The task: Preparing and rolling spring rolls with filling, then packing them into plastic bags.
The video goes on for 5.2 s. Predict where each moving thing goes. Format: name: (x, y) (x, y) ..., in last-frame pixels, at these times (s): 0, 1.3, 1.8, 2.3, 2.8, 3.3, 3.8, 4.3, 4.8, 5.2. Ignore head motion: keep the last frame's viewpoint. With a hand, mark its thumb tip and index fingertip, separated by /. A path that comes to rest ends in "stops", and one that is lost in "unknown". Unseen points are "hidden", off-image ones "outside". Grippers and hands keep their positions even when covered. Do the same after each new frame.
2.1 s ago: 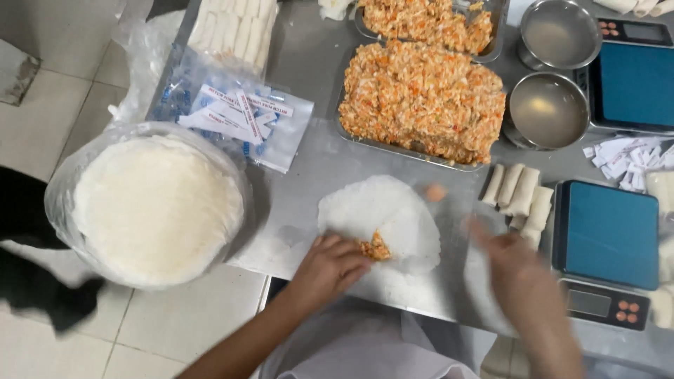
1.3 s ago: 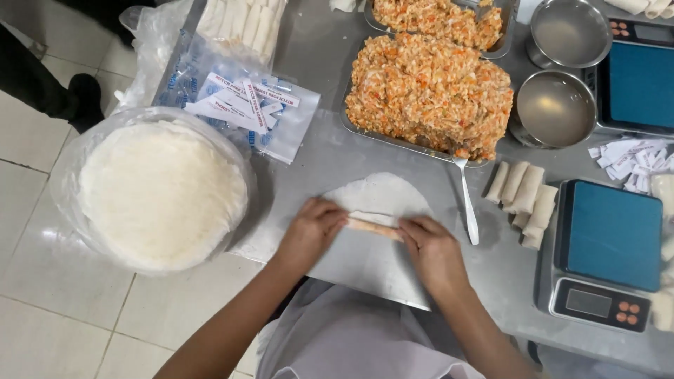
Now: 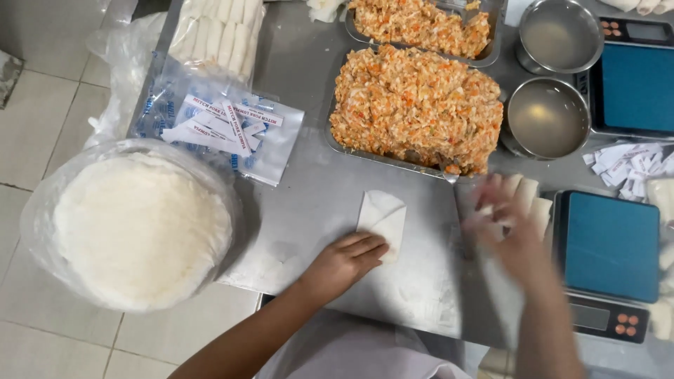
spring roll: (381, 224) (378, 270) (377, 262) (383, 250) (397, 255) (543, 222) (539, 204) stops
small stack of round wrappers: hidden hidden hidden hidden hidden hidden (144, 226) (188, 274) (377, 230) (376, 230)
left hand: (378, 261)/(387, 250) (371, 304)/(368, 291) (375, 264)/(370, 258) (376, 239)/(378, 236) (393, 255)/(386, 240) (347, 235)/(357, 223) (217, 241)/(202, 221) (118, 289)/(119, 281) (400, 290)/(393, 265) (405, 277)/(409, 278)
right hand: (471, 219)/(478, 189) (384, 300)/(380, 295) (378, 278)/(377, 264) (403, 258)/(392, 245) (384, 271)/(396, 241) (538, 227)/(558, 208) (559, 214)/(571, 199) (388, 315)/(372, 306) (431, 289)/(419, 281) (395, 295)/(400, 280)

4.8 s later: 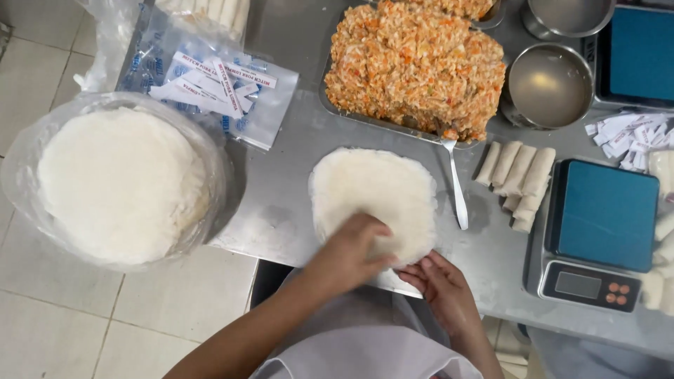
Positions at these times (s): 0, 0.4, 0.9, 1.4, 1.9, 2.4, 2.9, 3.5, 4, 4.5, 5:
metal fork: (456, 187) (456, 187) (456, 187) (456, 187) (456, 187) (456, 187) (456, 187) (456, 187) (453, 171) (462, 135) (459, 150)
thin wrapper made into a spring roll: hidden hidden (399, 257) (382, 254) (392, 256) (393, 220) (348, 233) (378, 197) (400, 218) (443, 211) (360, 234)
small stack of round wrappers: (374, 205) (373, 205) (365, 199) (351, 206) (353, 207) (352, 222) (243, 237) (96, 191) (105, 190) stops
left hand: (394, 259)/(387, 234) (400, 247)/(404, 249) (382, 234)/(383, 231) (354, 225)/(363, 204) (387, 226)/(398, 196) (339, 213)/(343, 197) (179, 213)/(184, 197) (95, 124)/(74, 96) (367, 180)/(363, 175) (420, 251)/(419, 232) (329, 197)/(327, 198)
right hand: (425, 261)/(414, 254) (389, 266)/(395, 252) (415, 239)/(420, 222) (401, 236)/(396, 219) (405, 210)/(410, 216) (406, 198)/(411, 212) (386, 204)/(392, 217) (398, 228)/(387, 221) (455, 203)/(470, 182) (492, 175)/(482, 148) (492, 185)/(481, 157)

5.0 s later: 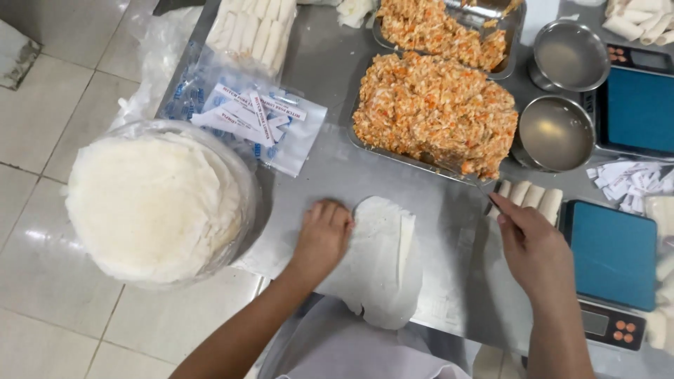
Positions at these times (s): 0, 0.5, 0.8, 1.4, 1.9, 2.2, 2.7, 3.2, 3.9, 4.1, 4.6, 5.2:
metal fork: (476, 185) (452, 163) (484, 179) (439, 235) (436, 272) (462, 177) (471, 198) (480, 218) stops
thin wrapper made into a spring roll: (379, 261) (417, 276) (395, 243) (377, 243) (376, 242) (377, 242) (376, 241) (376, 229) (375, 226) (397, 231) (391, 218) (388, 224)
left hand: (350, 224)/(348, 225) (447, 245)/(455, 238) (351, 233)/(340, 214) (360, 292)/(362, 284) (364, 290)/(359, 288) (364, 291)/(359, 287) (364, 289)/(368, 279) (374, 263)/(371, 254) (332, 246)/(339, 242) (370, 257)/(374, 257) (378, 252)/(391, 238) (369, 253)/(383, 247)
right hand: (506, 219)/(495, 193) (481, 194)/(474, 185) (521, 202)/(501, 182) (481, 264)/(462, 247) (473, 297)/(454, 279) (498, 195)/(483, 184) (517, 281)/(497, 251) (379, 269)/(373, 258) (356, 252)/(349, 245) (370, 256)/(379, 210) (393, 261)/(394, 257) (507, 173)/(530, 159)

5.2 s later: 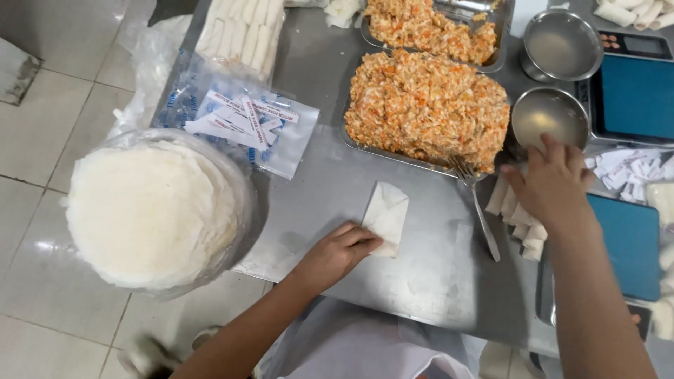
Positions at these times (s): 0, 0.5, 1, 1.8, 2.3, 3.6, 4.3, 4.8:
thin wrapper made into a spring roll: (385, 219) (378, 249) (381, 236) (384, 230) (391, 230) (551, 206) (542, 200) (542, 200)
left hand: (367, 248)/(381, 242) (372, 284)/(371, 275) (374, 257)/(370, 254) (375, 219)/(370, 217) (386, 240)/(387, 224) (517, 203)/(569, 173) (477, 276)/(502, 248) (503, 257)/(531, 213)
right hand: (505, 166)/(528, 151) (378, 266)/(369, 220) (384, 271)/(386, 259) (400, 229)/(405, 226) (394, 246)/(389, 219) (568, 206)/(563, 192) (615, 367)/(622, 318) (579, 310)/(601, 272)

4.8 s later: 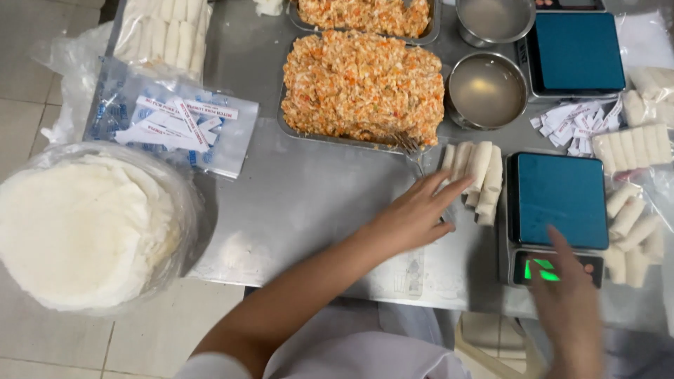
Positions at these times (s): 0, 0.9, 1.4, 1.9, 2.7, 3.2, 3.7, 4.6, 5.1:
spring roll: (493, 169) (474, 196) (464, 210) (454, 244) (448, 262) (586, 194) (565, 179) stops
thin wrapper made into a spring roll: (479, 166) (462, 199) (448, 186) (412, 240) (433, 257) (560, 192) (548, 179) stops
spring roll: hidden hidden hidden hidden hidden hidden hidden (585, 199) (571, 178)
left hand: (452, 227)/(470, 179) (440, 207)/(469, 184) (425, 233)/(455, 182) (402, 261)/(423, 235) (435, 282)/(447, 228) (555, 222)/(594, 153) (448, 172)/(459, 167) (499, 198)/(506, 176) (522, 200)/(517, 191)
right hand: (532, 267)/(550, 226) (445, 218)/(474, 190) (458, 226)/(482, 201) (459, 248)/(456, 230) (444, 269)/(461, 249) (587, 196)/(598, 183) (504, 207)/(504, 194) (578, 203)/(585, 191) (570, 177)/(579, 167)

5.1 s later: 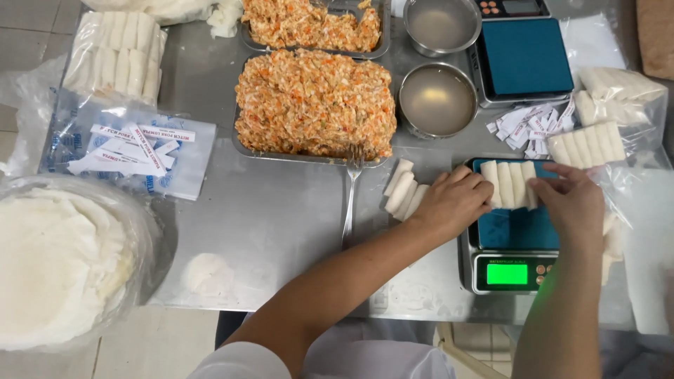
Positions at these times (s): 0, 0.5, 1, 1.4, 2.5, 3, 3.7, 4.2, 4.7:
spring roll: hidden (420, 241) (545, 185) (545, 184) hidden hidden hidden hidden hidden
spring roll: hidden (415, 222) (415, 222) (418, 220) (503, 185) stops
spring roll: hidden hidden (421, 250) (416, 259) (521, 181) stops
spring roll: hidden (418, 204) (418, 204) (418, 204) hidden (420, 237) (537, 177) stops
spring roll: (405, 195) (405, 195) (405, 195) (405, 195) (405, 195) (407, 191) (446, 213) (578, 182) (552, 177)
left hand: (487, 207)/(481, 199) (373, 239)/(375, 235) (370, 270)/(375, 267) (403, 244)/(414, 233) (519, 226)/(523, 139) (408, 194)/(409, 183) (454, 212)/(459, 192) (418, 237)/(425, 227) (377, 265)/(385, 254)
right hand: (532, 182)/(542, 171) (401, 256)/(436, 206) (548, 201)/(556, 170) (431, 268)/(413, 248) (564, 185)/(557, 174) (417, 254)/(423, 223) (466, 240)/(474, 212) (578, 179)/(556, 183) (567, 177)/(581, 166)

